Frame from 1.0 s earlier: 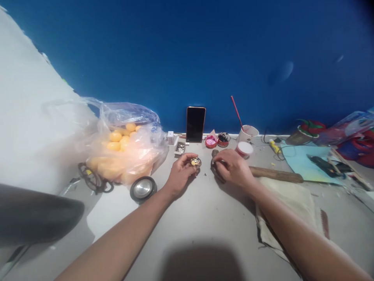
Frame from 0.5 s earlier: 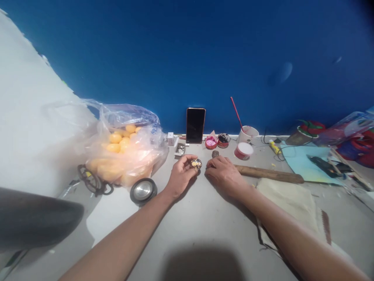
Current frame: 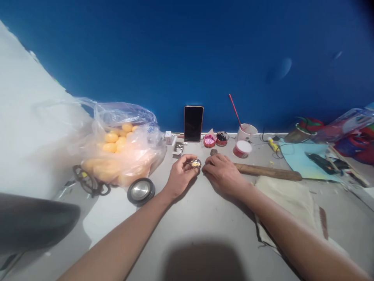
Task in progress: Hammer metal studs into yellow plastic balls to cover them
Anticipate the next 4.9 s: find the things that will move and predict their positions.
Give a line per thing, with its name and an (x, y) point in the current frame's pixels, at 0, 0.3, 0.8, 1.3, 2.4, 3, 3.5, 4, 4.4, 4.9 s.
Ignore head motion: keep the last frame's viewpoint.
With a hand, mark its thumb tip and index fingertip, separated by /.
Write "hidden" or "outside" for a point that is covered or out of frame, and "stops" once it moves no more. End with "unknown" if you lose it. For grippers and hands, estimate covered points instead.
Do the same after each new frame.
ball covered in metal studs: (196, 164) (196, 163) (196, 163) (192, 161) (192, 170) (191, 171) (194, 168) (196, 165) (200, 164) (201, 166)
left hand: (199, 171)/(197, 160) (200, 171)/(197, 160) (200, 170)/(196, 160) (198, 165)/(192, 157) (205, 171)/(202, 170) (205, 171)/(200, 174) (201, 176)/(201, 163) (201, 171)/(200, 156) (204, 169)/(202, 157) (206, 171)/(202, 160)
right hand: (206, 171)/(205, 173) (205, 173)/(204, 177) (204, 175)/(205, 180) (210, 162)/(208, 163) (207, 170)/(204, 172) (208, 171)/(203, 173) (208, 165)/(209, 168) (208, 164)/(209, 164) (209, 165)/(209, 166) (207, 165)/(208, 168)

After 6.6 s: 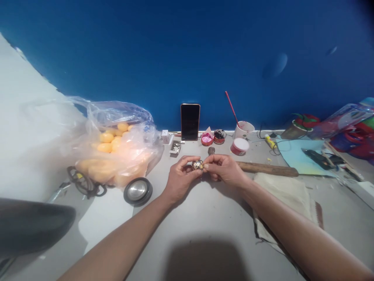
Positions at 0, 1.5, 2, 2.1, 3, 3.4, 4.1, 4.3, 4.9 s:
ball covered in metal studs: (198, 165) (200, 166) (198, 169) (198, 169) (199, 166) (190, 161) (192, 162) (191, 162) (194, 165)
claw hammer with wooden handle: (250, 167) (250, 167) (250, 167) (250, 167) (250, 167) (250, 167) (254, 169) (220, 146) (227, 151)
left hand: (204, 171)/(200, 161) (206, 172)/(201, 160) (205, 170)/(199, 164) (204, 171)/(199, 165) (199, 165)/(201, 159) (198, 169)/(194, 155) (198, 168)/(193, 156) (199, 170)/(193, 156) (202, 173)/(197, 161)
right hand: (202, 167)/(205, 169) (206, 166)/(208, 166) (205, 169)/(204, 168) (207, 168)/(205, 166) (204, 169)/(205, 168) (220, 161)/(218, 158) (218, 158)/(219, 159) (217, 154)/(223, 155) (214, 160)/(220, 153)

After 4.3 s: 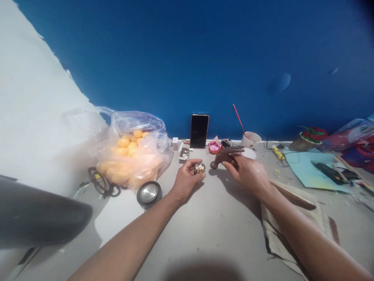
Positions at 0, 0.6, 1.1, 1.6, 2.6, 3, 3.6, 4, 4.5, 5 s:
ball covered in metal studs: (200, 168) (203, 171) (204, 173) (205, 173) (205, 174) (205, 175) (205, 174) (204, 174) (205, 174) (199, 168)
claw hammer with wooden handle: (228, 154) (236, 159) (229, 163) (238, 157) (238, 162) (231, 162) (235, 159) (228, 162) (234, 160) (236, 156)
left hand: (208, 176)/(202, 162) (211, 180)/(206, 167) (212, 181)/(208, 168) (212, 182)/(207, 169) (213, 180)/(208, 169) (212, 181)/(210, 172) (211, 180)/(208, 170) (212, 180)/(209, 171) (211, 182)/(208, 171) (199, 167)/(200, 161)
right hand: (225, 162)/(231, 163) (223, 167)/(228, 161) (221, 168)/(225, 164) (225, 166)/(229, 160) (222, 170)/(226, 161) (221, 170)/(223, 163) (223, 169)/(226, 161) (221, 170)/(226, 166) (223, 167)/(225, 159) (224, 161)/(233, 162)

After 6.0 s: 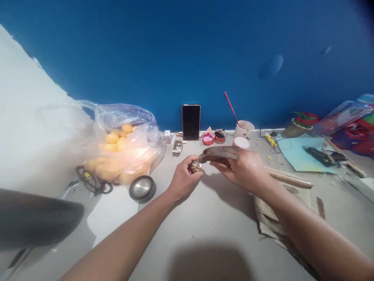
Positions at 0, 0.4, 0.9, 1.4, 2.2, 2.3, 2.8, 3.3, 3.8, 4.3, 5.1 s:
claw hammer with wooden handle: (223, 155) (227, 151) (231, 145) (222, 155) (261, 170) (260, 167) (265, 173) stops
left hand: (202, 173)/(202, 161) (201, 173)/(203, 161) (202, 170)/(198, 157) (204, 174)/(200, 162) (202, 170)/(195, 159) (203, 169)/(195, 160) (203, 170)/(196, 159) (200, 169)/(197, 157) (199, 163)/(193, 157) (196, 163)/(193, 155) (191, 157)/(194, 152)
right hand: (213, 162)/(217, 157) (214, 160)/(219, 157) (220, 154)/(221, 147) (214, 162)/(219, 163) (219, 161)/(223, 160) (219, 162)/(222, 161) (217, 165)/(219, 163) (214, 167)/(219, 167) (218, 172)/(219, 166) (219, 166)/(218, 163) (218, 166)/(219, 164)

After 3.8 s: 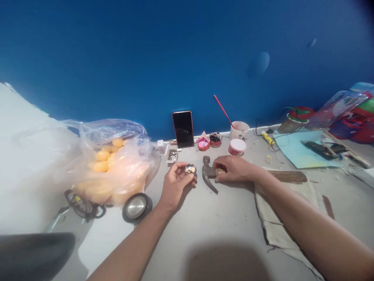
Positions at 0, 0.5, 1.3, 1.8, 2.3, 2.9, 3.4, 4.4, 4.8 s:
ball covered in metal studs: (191, 170) (188, 171) (190, 169) (188, 175) (184, 176) (186, 179) (192, 183) (192, 177) (189, 175)
left hand: (195, 174)/(188, 167) (192, 174)/(188, 165) (186, 167)/(189, 161) (185, 166)/(191, 167) (181, 166)/(188, 168) (189, 169)/(189, 175) unknown

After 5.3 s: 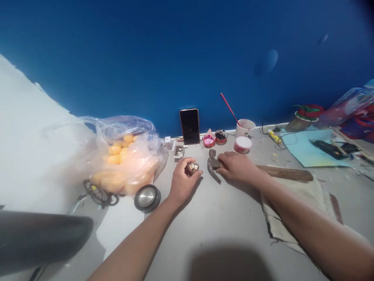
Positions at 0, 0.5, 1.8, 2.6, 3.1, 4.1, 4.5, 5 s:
claw hammer with wooden handle: (266, 170) (261, 166) (223, 161) (229, 159) (222, 163) (224, 162) (228, 159) (223, 161)
left hand: (199, 172)/(195, 163) (197, 171)/(193, 158) (201, 178)/(203, 167) (204, 177)/(203, 167) (203, 175)/(202, 166) stops
right hand: (218, 168)/(221, 164) (222, 165)/(220, 162) (213, 165)/(212, 158) stops

